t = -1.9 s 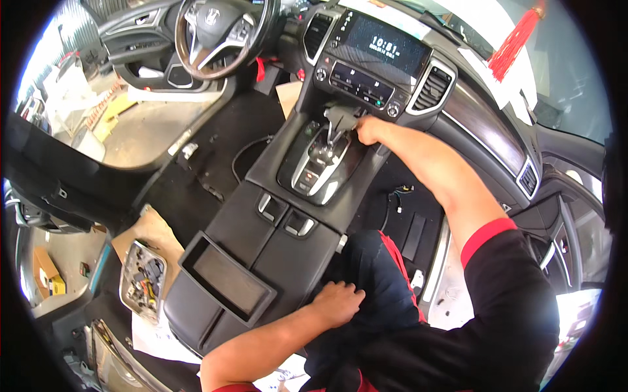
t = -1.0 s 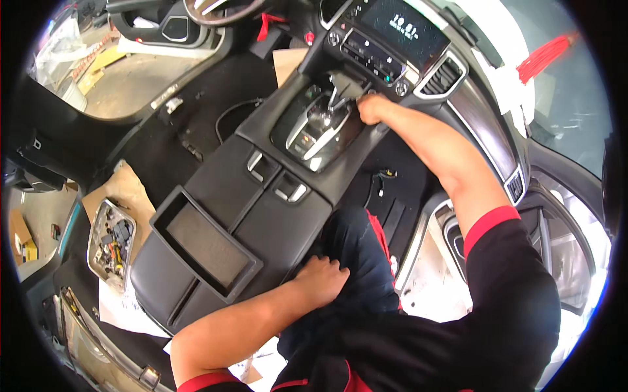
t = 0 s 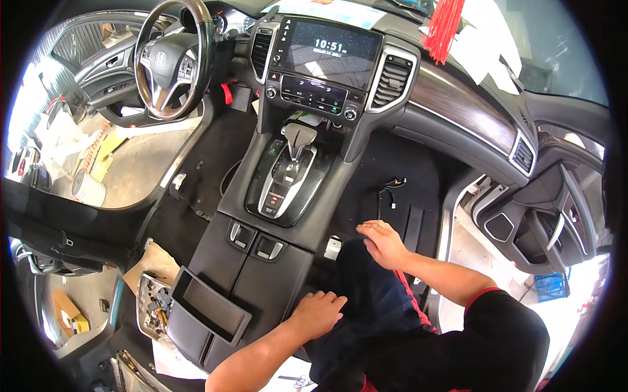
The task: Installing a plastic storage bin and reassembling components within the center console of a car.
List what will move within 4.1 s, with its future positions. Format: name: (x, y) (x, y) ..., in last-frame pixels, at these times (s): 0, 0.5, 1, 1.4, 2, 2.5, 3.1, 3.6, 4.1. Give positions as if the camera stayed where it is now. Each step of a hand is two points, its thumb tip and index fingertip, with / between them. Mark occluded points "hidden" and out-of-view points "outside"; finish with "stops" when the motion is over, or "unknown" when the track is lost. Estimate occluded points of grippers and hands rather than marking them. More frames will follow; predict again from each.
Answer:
black plastic storage bin: (211, 305) (211, 305) (211, 305) (211, 305) (195, 299) (212, 325) (205, 331) (230, 327) (319, 309)
left hand: (339, 316)/(342, 299) (357, 287)/(358, 270) (280, 314)/(268, 294) (281, 309)/(266, 293) (218, 313)/(196, 301) (189, 340)/(213, 302) (201, 358)/(201, 302) (242, 355)/(224, 297) (316, 333)/(294, 302)
right hand: (368, 242)/(360, 230) (356, 260)/(350, 249) (354, 257)/(347, 248) (366, 257)/(361, 249) (364, 259)/(360, 250) (358, 257)/(352, 251) (361, 259)/(356, 252) (336, 292)/(329, 275) (329, 311)/(319, 313)

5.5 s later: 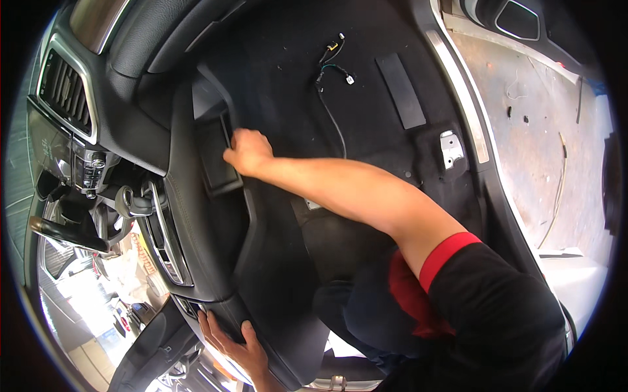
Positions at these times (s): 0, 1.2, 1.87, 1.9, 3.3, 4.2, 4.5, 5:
black plastic storage bin: (218, 155) (214, 130) (218, 131) (216, 132) (195, 145) (206, 136) (200, 133) (204, 157)
right hand: (231, 155)/(236, 148) (224, 129)/(233, 113) (223, 109)/(216, 96) (222, 109)/(216, 96) (215, 147)/(210, 141) (226, 169)/(227, 163) (220, 154)/(219, 151) (234, 167)/(228, 164)

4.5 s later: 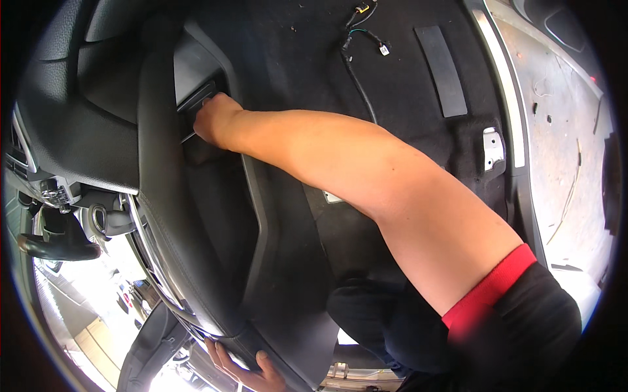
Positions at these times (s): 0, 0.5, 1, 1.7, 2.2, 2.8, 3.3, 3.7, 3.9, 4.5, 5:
black plastic storage bin: (194, 110) (199, 141) (207, 135) (273, 126) (208, 316) (203, 315) (217, 305) (219, 304) (220, 303) (219, 305) (231, 303)
left hand: (262, 351)/(215, 343) (263, 351)/(215, 341) (264, 350)/(214, 341) (265, 344)/(227, 336) (271, 355)/(249, 309) (209, 323)/(204, 299) (249, 338)/(241, 296) (264, 340)/(253, 301) (265, 339)/(251, 304) (252, 337)/(231, 295) (262, 339)/(239, 294)
right hand: (219, 135)/(218, 131) (237, 153)/(230, 149) (235, 163)/(228, 156) (309, 108)/(312, 108) (270, 353)/(250, 331) (258, 346)/(250, 316) (268, 333)/(240, 282) (266, 314)/(238, 282) (262, 311)/(238, 279) (258, 309)/(241, 290) (258, 295)/(250, 293)

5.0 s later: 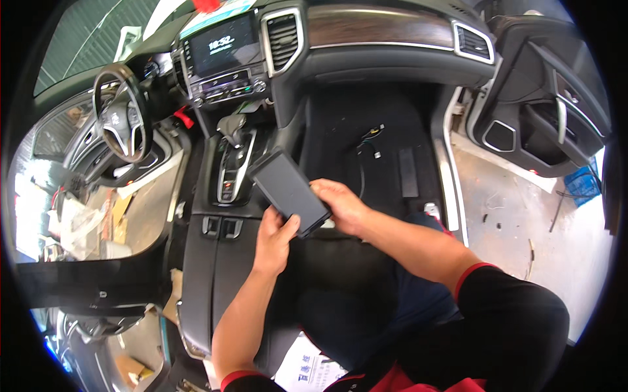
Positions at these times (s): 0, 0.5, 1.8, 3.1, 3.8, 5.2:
black plastic storage bin: (289, 192) (288, 190) (292, 178) (296, 185) (293, 184) (294, 174)
left hand: (295, 217)/(287, 200) (297, 217)/(286, 196) (266, 204)/(269, 191) (281, 211)/(270, 191) (280, 216)/(271, 190) (285, 219)/(268, 189)
right hand: (312, 186)/(303, 190) (311, 184)/(301, 187) (302, 199)/(299, 195) (302, 209)/(296, 206) (302, 201)/(297, 198) (305, 198)/(296, 184)

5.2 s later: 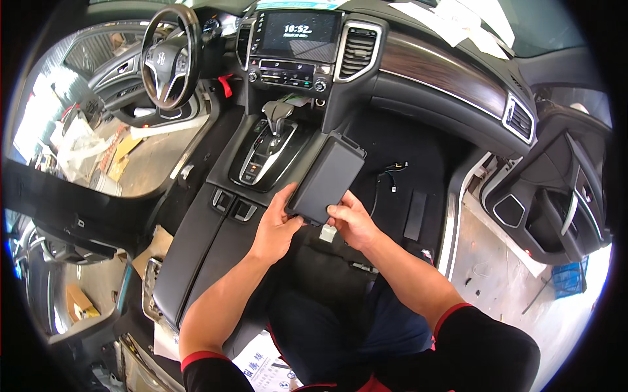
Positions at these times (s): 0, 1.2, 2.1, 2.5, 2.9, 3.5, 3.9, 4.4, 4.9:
black plastic storage bin: (327, 179) (313, 148) (280, 144) (284, 147) (287, 150) (292, 152) (301, 154) (319, 159) (350, 167)
left hand: (303, 218)/(295, 184) (277, 209)/(265, 186) (279, 212)/(259, 189) (283, 215)/(268, 195) (281, 213)/(266, 193) (282, 210)/(269, 190) (279, 212)/(275, 192) (285, 206)/(283, 190) (216, 295)/(192, 278)
right hand: (331, 205)/(325, 189) (336, 168)/(335, 164) (302, 141)/(300, 140) (299, 161)/(293, 157) (307, 173)/(302, 168) (306, 175)/(300, 165) (311, 175)/(302, 168) (333, 165)/(327, 159) (383, 188)/(378, 178)

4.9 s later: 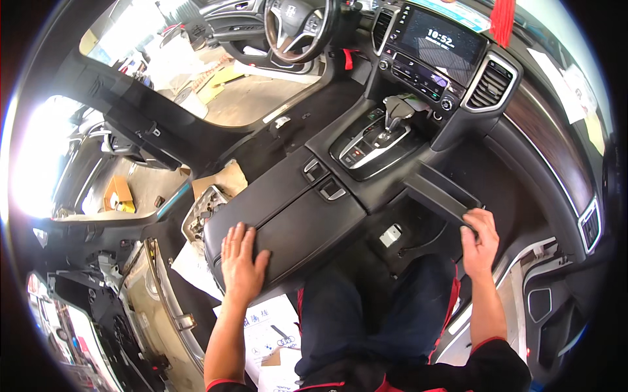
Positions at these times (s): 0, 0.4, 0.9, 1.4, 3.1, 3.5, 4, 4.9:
black plastic storage bin: (442, 196) (277, 217) (283, 224) (298, 224) (252, 208) (252, 208) (268, 223) (172, 311)
left hand: (265, 253)/(251, 228) (231, 251)/(220, 235) (236, 258)/(229, 239) (247, 258)/(238, 238) (216, 378)/(219, 373) (192, 348)/(196, 344) (174, 327)/(179, 323) (157, 292)/(173, 307)
right hand: (459, 228)/(460, 218) (317, 223)/(301, 215) (321, 229)/(300, 200) (322, 231)/(316, 206) (218, 249)/(213, 234) (218, 249)/(216, 236) (285, 213)/(286, 198) (174, 319)/(183, 312)

